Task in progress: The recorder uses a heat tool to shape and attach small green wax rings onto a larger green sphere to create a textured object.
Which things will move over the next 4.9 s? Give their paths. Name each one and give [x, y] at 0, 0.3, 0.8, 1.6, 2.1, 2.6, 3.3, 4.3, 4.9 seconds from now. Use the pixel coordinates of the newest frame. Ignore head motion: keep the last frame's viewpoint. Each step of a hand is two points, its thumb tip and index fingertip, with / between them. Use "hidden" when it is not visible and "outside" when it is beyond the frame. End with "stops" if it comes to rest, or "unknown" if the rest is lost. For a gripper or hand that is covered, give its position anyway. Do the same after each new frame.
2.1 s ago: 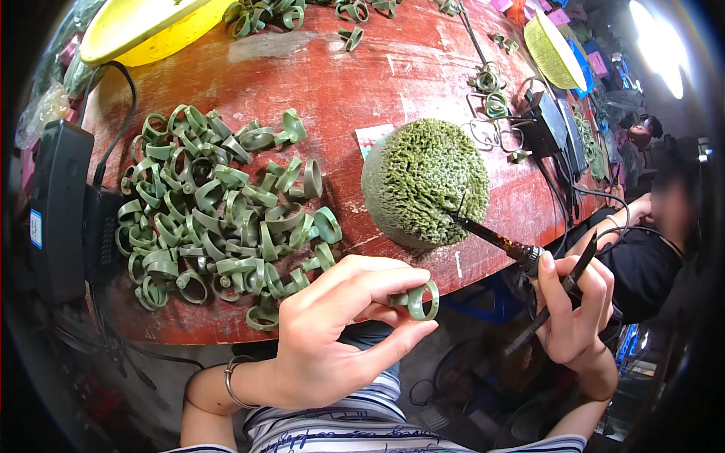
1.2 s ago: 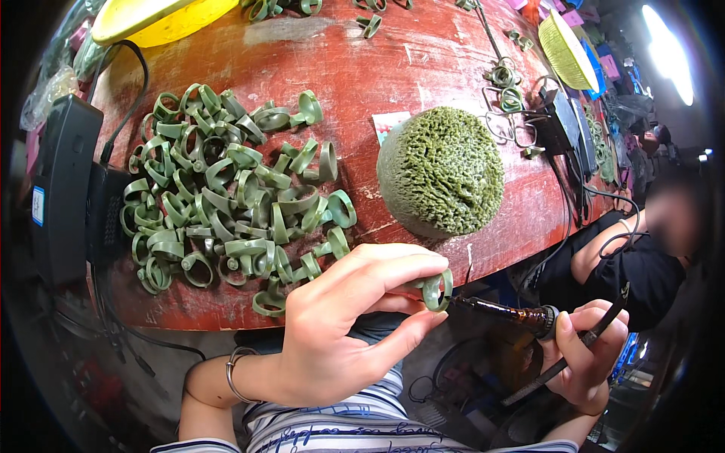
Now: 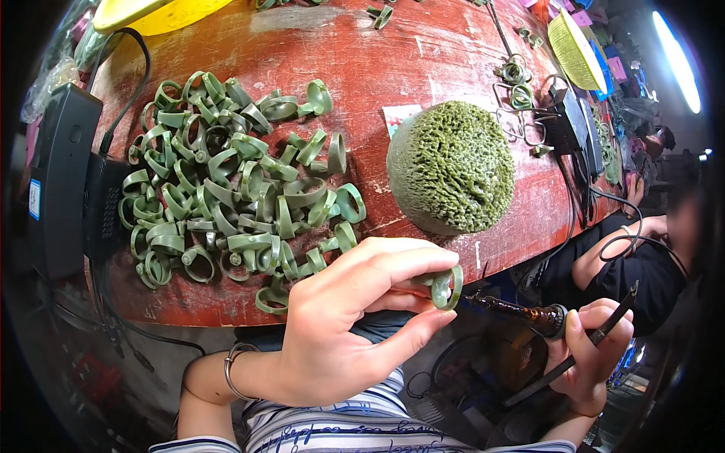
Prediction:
heat tool (soldering iron): [544, 319] [544, 322] [526, 267] [491, 288] [491, 288] [492, 288] [507, 263] [486, 289] [486, 289]
thin metal scraper blade: [573, 358] [572, 359] [540, 312] [510, 305] [511, 303] [510, 302] [521, 295] [506, 306] [508, 305]
green wax ring: [445, 287] [447, 287] [447, 292] [430, 269] [429, 271] [427, 271] [428, 275] [428, 268] [429, 276]
left hand: [433, 320]/[445, 258] [432, 318]/[446, 258] [440, 312]/[452, 264] [430, 283]/[424, 242] [426, 289]/[421, 242] [421, 288]/[419, 241] [431, 289]/[427, 246] [426, 284]/[420, 242] [428, 288]/[434, 247]
right hand: [550, 338]/[567, 317] [549, 336]/[566, 315] [504, 287]/[530, 267] [465, 312]/[490, 271] [464, 310]/[491, 271] [463, 311]/[491, 272] [483, 280]/[505, 260] [459, 312]/[484, 274] [460, 311]/[486, 276]

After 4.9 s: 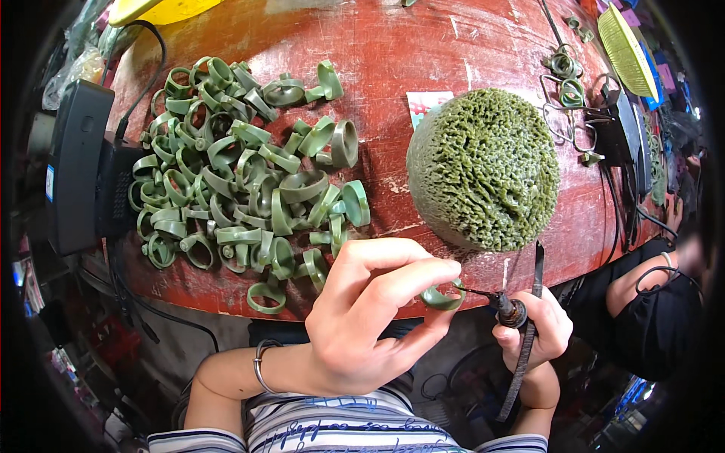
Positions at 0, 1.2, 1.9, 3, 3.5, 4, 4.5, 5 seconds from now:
heat tool (soldering iron): [510, 311] [528, 310] [531, 281] [498, 311] [519, 297] [490, 308] [483, 315] [484, 314]
thin metal scraper blade: [529, 333] [536, 339] [540, 326] [522, 337] [535, 331] [515, 339] stops
green wax ring: [442, 294] [447, 288] [443, 312] [424, 305] [424, 304] [398, 305] stops
left hand: [442, 305]/[450, 264] [434, 306]/[435, 260] [421, 334]/[427, 306] [410, 329]/[402, 309] [400, 323]/[398, 303] [388, 329]/[381, 308] [379, 331]/[372, 310] [379, 332]/[373, 311]
right hand: [477, 331]/[513, 296] [507, 327]/[516, 299] [502, 298]/[529, 283] [467, 338]/[504, 297] [496, 321]/[508, 295] [461, 330]/[498, 297] [454, 343]/[493, 299] [452, 343]/[494, 300]

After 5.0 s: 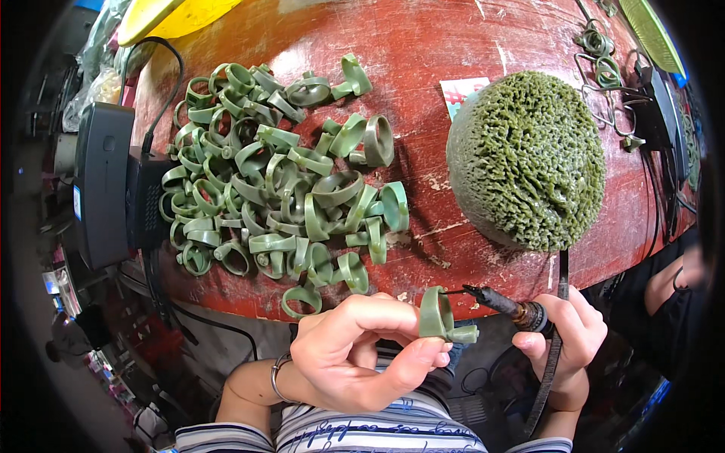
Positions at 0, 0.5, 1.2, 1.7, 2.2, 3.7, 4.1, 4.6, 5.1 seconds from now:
heat tool (soldering iron): [527, 315] [530, 315] [531, 315] [531, 313] [540, 313] [549, 282] [583, 277] [583, 270] [613, 258]
thin metal scraper blade: [556, 343] [557, 343] [559, 343] [558, 342] [562, 341] [564, 331] [585, 332] [586, 327] [609, 293]
green wax ring: [437, 316] [436, 315] [437, 315] [440, 314] [440, 313] [264, 292] stops
green wax ring: outside outside outside outside outside outside outside outside [454, 382]
left hand: [418, 338]/[413, 316] [429, 345]/[417, 315] [430, 342]/[420, 314] [432, 342]/[421, 315] [424, 340]/[418, 311] [245, 294]/[229, 294] [381, 73]/[387, 43] [465, 24]/outside [439, 426]/[459, 285]
right hand: [493, 345]/[537, 299] [495, 344]/[539, 299] [496, 346]/[539, 299] [495, 342]/[539, 297] [503, 343]/[543, 296] [541, 303]/[545, 285] [592, 309]/[558, 278] [594, 303]/[556, 275] [591, 269]/[579, 239]

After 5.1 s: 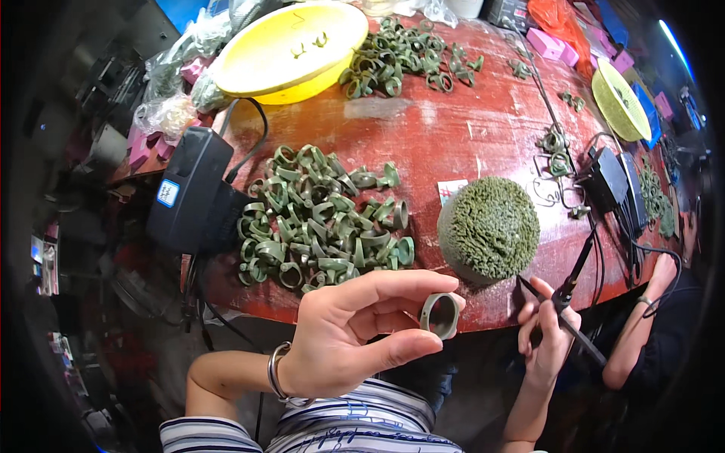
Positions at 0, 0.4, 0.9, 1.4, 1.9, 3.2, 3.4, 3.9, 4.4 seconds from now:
heat tool (soldering iron): [563, 294] [597, 351] [558, 390] [557, 395] [537, 416] [552, 385] [585, 360] [568, 305] [570, 299]
thin metal scraper blade: [563, 320] [547, 342] [508, 365] [515, 373] [492, 393] [524, 357] [583, 350] [589, 349] [593, 341]
green wax ring: [439, 316] [457, 344] [452, 348] [441, 352] [431, 365] [448, 341] [458, 336] [461, 329] [463, 320]
left hand: [434, 346]/[439, 270] [450, 365]/[463, 307] [445, 376]/[452, 320] [434, 382]/[439, 335] [426, 378]/[414, 371] [437, 368]/[446, 316] [449, 364]/[459, 313] [462, 344]/[470, 306] [460, 334]/[466, 297]
right hand: [545, 303]/[536, 286] [560, 343]/[542, 333] [502, 370]/[498, 353] [517, 374]/[510, 356] [484, 400]/[481, 382] [505, 355]/[514, 339] [546, 336]/[559, 326] [575, 324]/[592, 300] [581, 326]/[590, 292]

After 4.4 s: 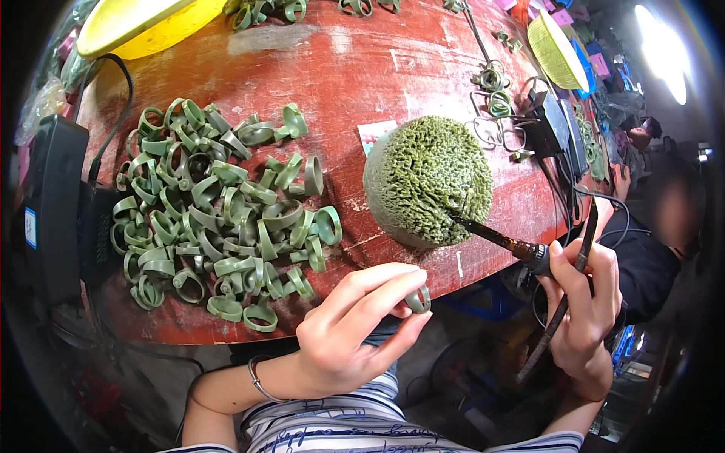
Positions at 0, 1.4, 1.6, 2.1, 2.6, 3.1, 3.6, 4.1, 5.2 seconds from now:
heat tool (soldering iron): [532, 256] [521, 308] [520, 308] [520, 310] [526, 309] [504, 271] [485, 297] [473, 292] [491, 286]
thin metal scraper blade: [565, 299] [570, 320] [569, 320] [569, 321] [572, 318] [523, 308] [503, 311] [494, 305] [503, 306]
green wax ring: [417, 298] [417, 293] [416, 292] [416, 291] [415, 290] [416, 288] [413, 277] [406, 278] [405, 275]
left hand: [416, 313]/[419, 274] [411, 312]/[415, 261] [409, 312]/[413, 262] [409, 310]/[413, 259] [405, 310]/[412, 259] [410, 304]/[414, 261] [412, 294]/[411, 252] [409, 293]/[406, 252] [407, 293]/[401, 245]
right hand: [545, 281]/[559, 251] [534, 315]/[541, 296] [532, 315]/[539, 296] [531, 321]/[539, 299] [530, 313]/[545, 293] [486, 293]/[508, 273] [461, 318]/[481, 284] [448, 315]/[473, 281] [470, 306]/[479, 280]

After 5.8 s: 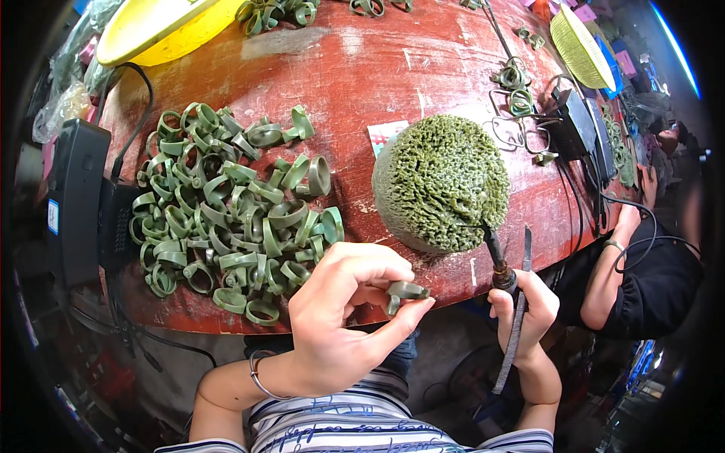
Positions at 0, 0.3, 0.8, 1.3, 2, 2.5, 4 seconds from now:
heat tool (soldering iron): [503, 276] [500, 275] [481, 301] [480, 300] [482, 301] [484, 302] [464, 311]
thin metal scraper blade: [519, 311] [518, 310] [500, 322] [501, 321] [501, 320] [502, 320] [491, 331]
green wax ring: [407, 293] [403, 299] [408, 283] [406, 278] [406, 278] [405, 276] [386, 303]
left hand: [414, 303]/[403, 267] [410, 306]/[406, 288] [415, 302]/[406, 263] [407, 295]/[394, 248] [401, 296]/[380, 232] [400, 295]/[378, 235] [381, 320]/[373, 309]
right hand: [481, 293]/[501, 277] [480, 292]/[499, 276] [454, 325]/[481, 290] [452, 324]/[480, 289] [451, 325]/[480, 289] [457, 325]/[482, 292] [436, 336]/[471, 297]

